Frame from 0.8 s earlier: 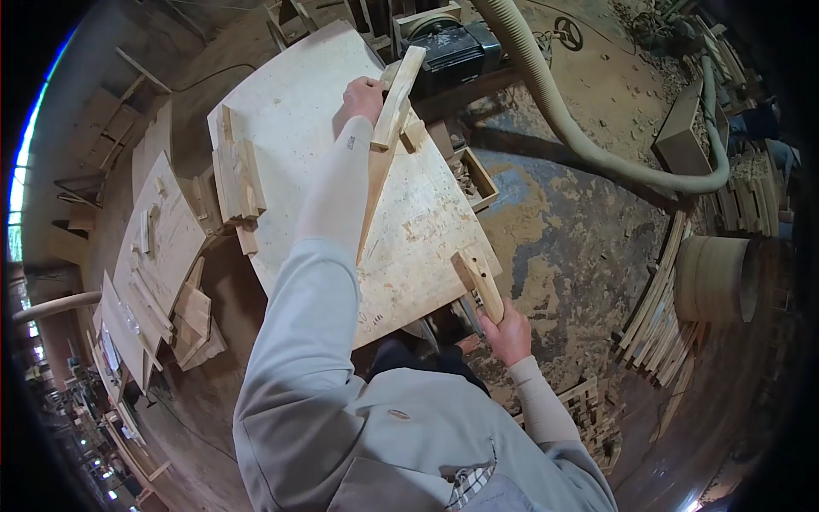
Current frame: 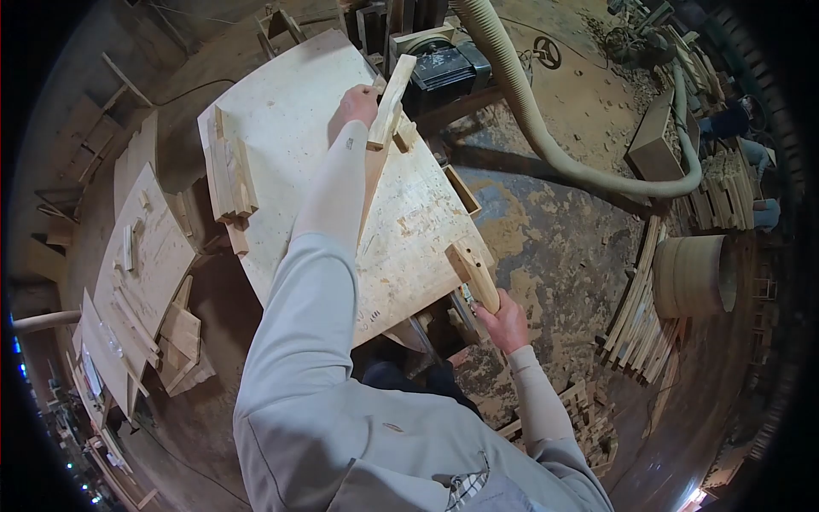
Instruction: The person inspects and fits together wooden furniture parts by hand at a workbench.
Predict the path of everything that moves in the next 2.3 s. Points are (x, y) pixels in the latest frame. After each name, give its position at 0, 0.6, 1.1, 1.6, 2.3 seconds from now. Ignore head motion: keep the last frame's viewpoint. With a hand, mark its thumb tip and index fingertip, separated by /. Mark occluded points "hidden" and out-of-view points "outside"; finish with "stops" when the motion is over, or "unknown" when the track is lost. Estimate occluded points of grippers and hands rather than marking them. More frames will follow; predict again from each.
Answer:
small thin wooden shim: hidden (412, 142) (466, 219) (460, 174) hidden
wooden handle bar with holes: (477, 278) (523, 348) stops
left hand: (374, 88)/(372, 90) (401, 146)/(399, 141) (452, 231)/(450, 226) (455, 225)/(445, 193) (453, 226)/(439, 195)
right hand: (476, 305)/(489, 300) (502, 329)/(521, 304) (476, 245)/(479, 227) (459, 179)/(462, 170) (513, 304)/(528, 271)

